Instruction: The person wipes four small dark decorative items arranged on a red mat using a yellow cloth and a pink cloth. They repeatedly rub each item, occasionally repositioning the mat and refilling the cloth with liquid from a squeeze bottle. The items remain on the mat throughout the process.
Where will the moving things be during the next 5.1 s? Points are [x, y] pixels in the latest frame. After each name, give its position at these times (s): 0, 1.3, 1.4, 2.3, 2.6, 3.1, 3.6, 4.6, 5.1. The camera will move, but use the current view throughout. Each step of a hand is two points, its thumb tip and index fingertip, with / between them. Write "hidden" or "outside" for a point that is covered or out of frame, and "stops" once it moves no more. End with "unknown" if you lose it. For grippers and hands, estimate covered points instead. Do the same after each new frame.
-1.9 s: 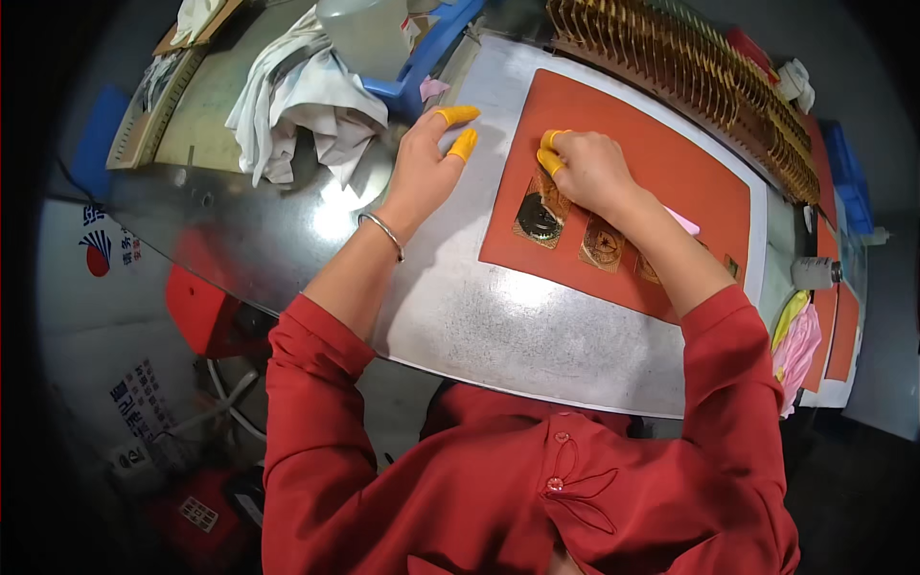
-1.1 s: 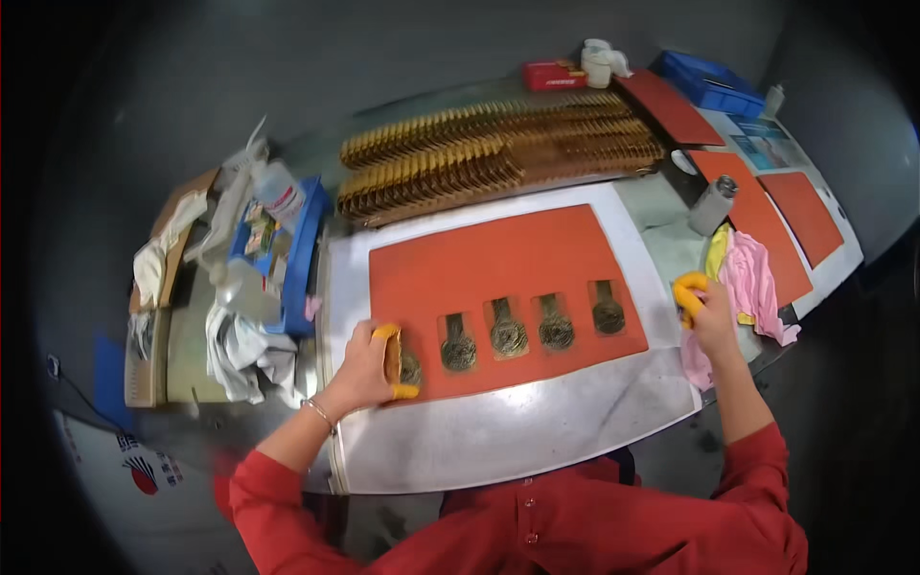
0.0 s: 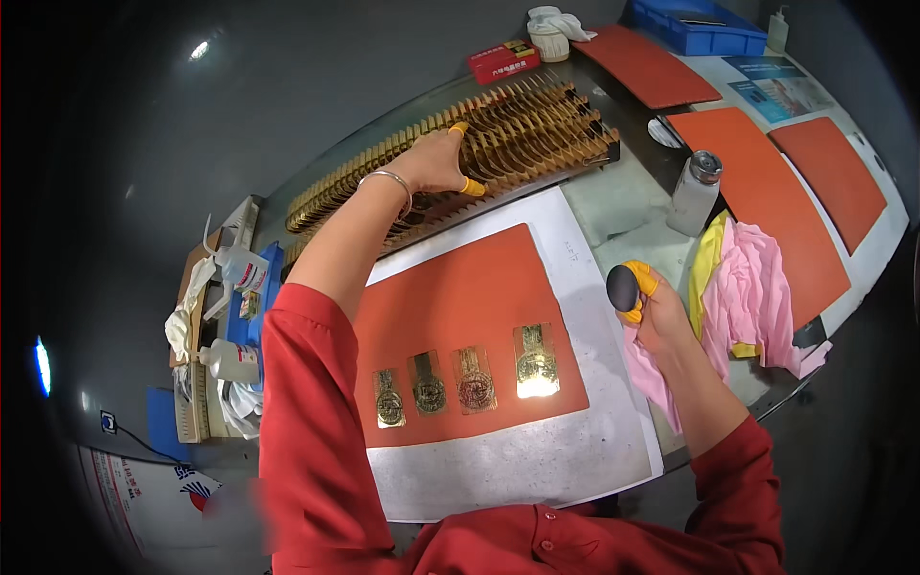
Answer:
pink cloth wiping pad: [635, 323] [555, 321] [551, 328] [553, 359] [572, 372] [644, 306] [642, 313] [665, 320] [667, 314]
gold medallion plate: [474, 379] [474, 379] [474, 379] [474, 379] [474, 379] [482, 385] [433, 194] hidden hidden
left hand: [476, 189]/[455, 133] [542, 455]/[529, 406] [542, 454]/[528, 406] [541, 459]/[524, 413] [526, 459]/[512, 408] [493, 411]/[462, 342] [440, 227]/[410, 157] [390, 425]/[371, 350] [397, 426]/[370, 374]
right hand: [631, 267]/[624, 274] [543, 313]/[550, 308] [540, 318]/[548, 315] [561, 371]/[560, 366] [574, 385]/[576, 380] [621, 283]/[621, 281] [620, 291]/[617, 289] [646, 275]/[641, 270] [651, 270]/[644, 264]

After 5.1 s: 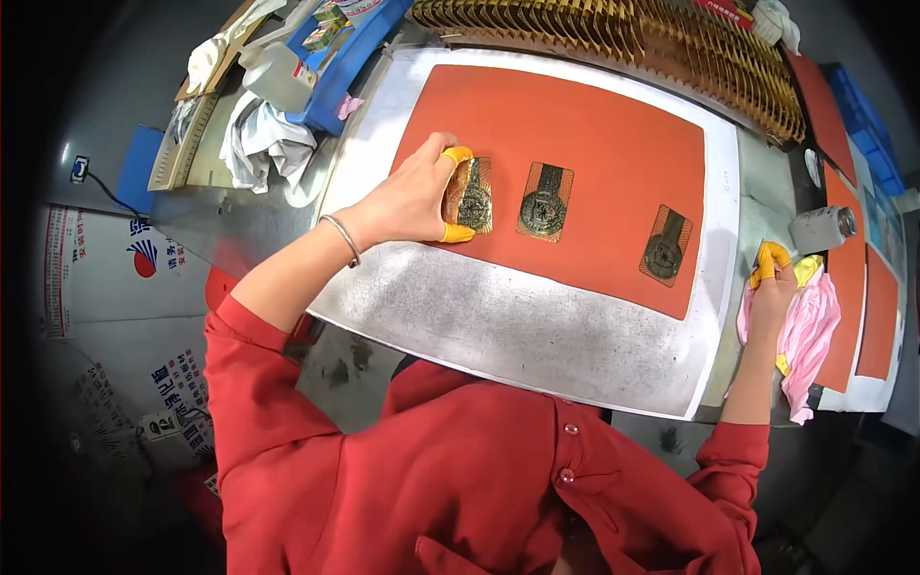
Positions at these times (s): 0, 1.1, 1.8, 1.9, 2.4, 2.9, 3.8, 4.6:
gold medallion plate: [545, 201] [545, 201] [545, 201] [545, 201] [545, 201] [545, 201] [639, 26] hidden
gold medallion plate: [666, 244] [666, 244] [665, 257] [670, 236] [660, 29] hidden hidden hidden
left hand: [464, 232]/[469, 157] [686, 70]/[705, 11] [650, 285]/[685, 212] [654, 260]/[694, 185] [656, 61]/[667, 2] [526, 213]/[567, 116] [619, 49]/outside [566, 54]/outside

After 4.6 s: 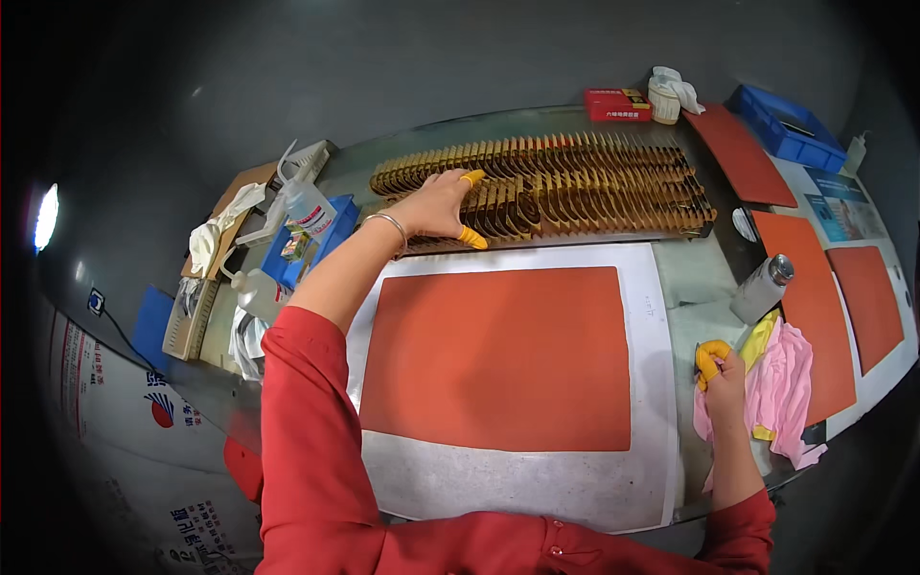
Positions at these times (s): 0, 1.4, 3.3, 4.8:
pink cloth wiping pad: [701, 395] [705, 392] [423, 395] [456, 341]
black-coated medallion plate: hidden [510, 222] hidden [369, 389]
left hand: [479, 247]/[477, 175] [523, 259]/[521, 182] [396, 381]/[402, 389] [437, 346]/[456, 337]
right hand: [696, 353]/[696, 353] [698, 355]/[695, 360] [420, 350]/[405, 357] [470, 329]/[468, 337]

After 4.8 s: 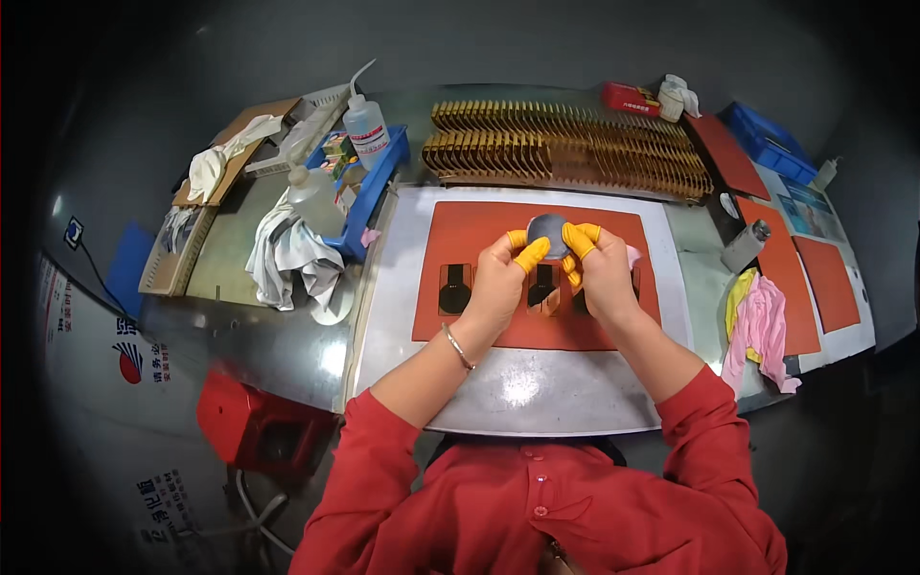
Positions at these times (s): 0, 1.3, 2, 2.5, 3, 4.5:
pink cloth wiping pad: [549, 239] [538, 236] [557, 309] [559, 294] [563, 321] [581, 346]
left hand: [535, 240]/[544, 238] [521, 218]/[542, 221] [542, 255]/[555, 250] [527, 260]/[543, 255] [539, 256]/[553, 257] [574, 353]/[583, 353]
right hand: [565, 227]/[558, 237] [540, 200]/[543, 211] [569, 253]/[563, 260] [574, 251]/[573, 254] [575, 273]/[571, 280] [577, 373]/[570, 314]

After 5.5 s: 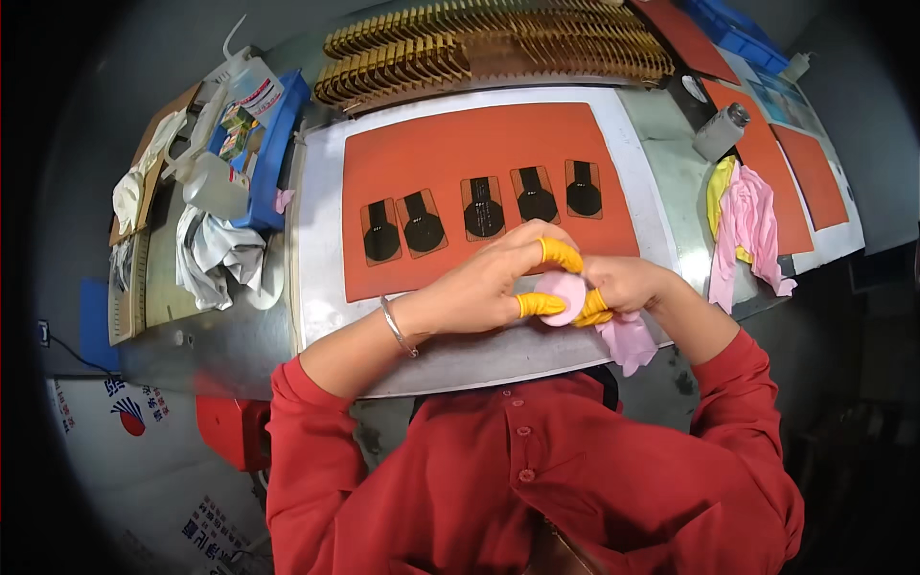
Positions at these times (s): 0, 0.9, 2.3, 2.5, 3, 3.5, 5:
pink cloth wiping pad: [569, 302] [516, 250] [451, 258] [350, 239] [266, 125] [239, 133] [490, 217]
left hand: [561, 312]/[575, 274] [521, 242]/[511, 223] [418, 239]/[451, 264] [306, 232]/[359, 233] [235, 189]/[195, 192] [241, 183]/[216, 184] [329, 227]/[315, 200]
right hand: [565, 324]/[552, 318] [512, 250]/[526, 250] [434, 246]/[427, 228] [330, 247]/[328, 232] [244, 92]/[230, 97] [222, 100]/[212, 104] [388, 232]/[397, 223]

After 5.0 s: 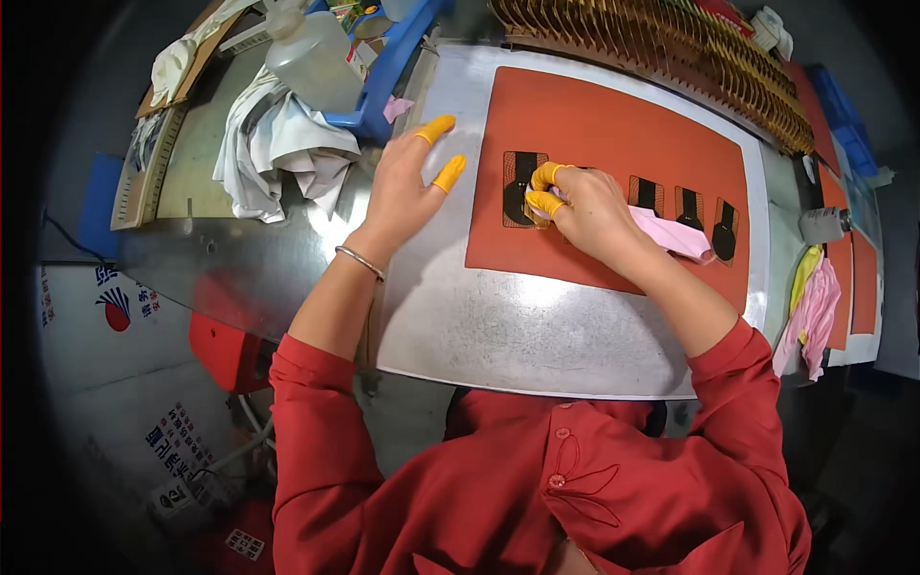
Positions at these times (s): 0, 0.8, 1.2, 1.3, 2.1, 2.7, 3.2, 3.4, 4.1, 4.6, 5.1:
pink cloth wiping pad: [654, 230] [647, 245] [650, 241] [649, 249] [656, 223] [655, 237] [657, 240] [659, 240] [661, 237] [648, 202] [659, 199]
left hand: [458, 163]/[452, 125] [444, 153]/[443, 140] [442, 151]/[438, 141] [436, 155]/[434, 145] [411, 134]/[404, 132] [407, 131]/[400, 139] [413, 131]/[403, 147] [415, 129]/[405, 146] [416, 132]/[405, 151] [419, 136]/[411, 149] [421, 141]/[412, 154]
right hand: [533, 198]/[540, 189] [536, 207]/[542, 198] [534, 191]/[545, 187] [535, 209]/[544, 206] [535, 184]/[538, 180] [537, 212]/[540, 207] [539, 220]/[545, 213] [541, 220]/[548, 214] [544, 212]/[558, 208] [536, 208]/[542, 201] [545, 194]/[547, 185]

